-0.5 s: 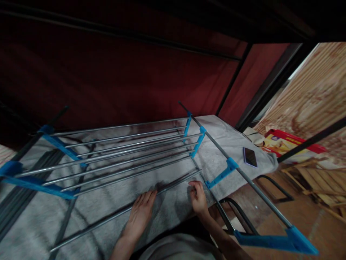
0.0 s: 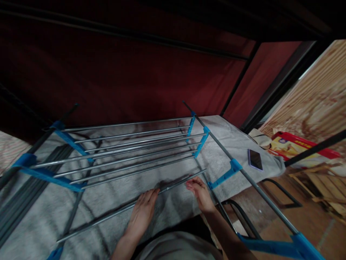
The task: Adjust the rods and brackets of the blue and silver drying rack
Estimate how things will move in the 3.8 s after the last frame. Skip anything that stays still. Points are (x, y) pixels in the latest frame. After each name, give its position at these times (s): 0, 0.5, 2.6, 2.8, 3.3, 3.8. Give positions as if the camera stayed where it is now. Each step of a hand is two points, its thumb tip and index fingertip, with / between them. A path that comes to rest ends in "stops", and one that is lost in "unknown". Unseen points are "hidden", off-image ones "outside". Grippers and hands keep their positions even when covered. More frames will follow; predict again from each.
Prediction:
silver metal rod: (151, 194) (151, 197) (150, 191) (150, 191) (150, 191) (142, 194)
silver metal rod: (151, 193) (151, 195) (149, 190) (149, 190) (149, 190) (141, 193)
left hand: (150, 202)/(160, 192) (154, 202)/(159, 194) (80, 186)/(82, 188) (83, 178)/(85, 179) (86, 177)/(86, 175) (122, 201)/(125, 192)

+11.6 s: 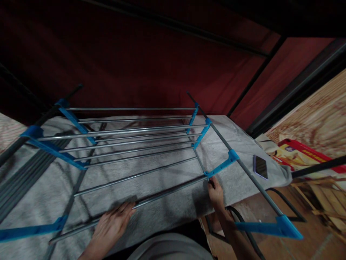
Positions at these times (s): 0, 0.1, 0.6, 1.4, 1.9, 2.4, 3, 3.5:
blue and silver drying rack: (145, 150) (145, 150) (146, 155) (146, 159) stops
silver metal rod: (146, 201) (147, 202) (151, 200) (154, 196) (157, 195) (159, 195) stops
left hand: (133, 211)/(136, 206) (134, 211)/(137, 205) (134, 210)/(138, 201) (58, 239)/(62, 231) (61, 236)/(68, 232) (64, 237)/(70, 232) (66, 236)/(73, 229) (66, 236)/(73, 227)
right hand: (209, 184)/(209, 177) (208, 184)/(209, 176) (189, 195)/(189, 183) (176, 198)/(169, 192) (178, 197)/(171, 191) (179, 196)/(173, 190) stops

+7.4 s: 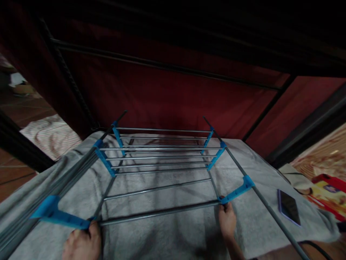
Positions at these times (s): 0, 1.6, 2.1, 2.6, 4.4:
silver metal rod: (165, 212) (168, 213) (165, 209) (161, 214) (179, 206)
left hand: (95, 228)/(96, 230) (89, 228)/(91, 229) (96, 215)/(98, 218) (96, 215)/(95, 224) (147, 194)/(147, 186)

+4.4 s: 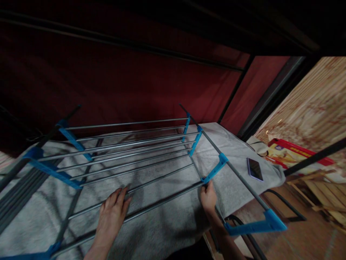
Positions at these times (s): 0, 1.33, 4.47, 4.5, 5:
blue and silver drying rack: (143, 162) (150, 161) (137, 173) (138, 173) (145, 165)
silver metal rod: (142, 186) hidden hidden hidden (148, 215)

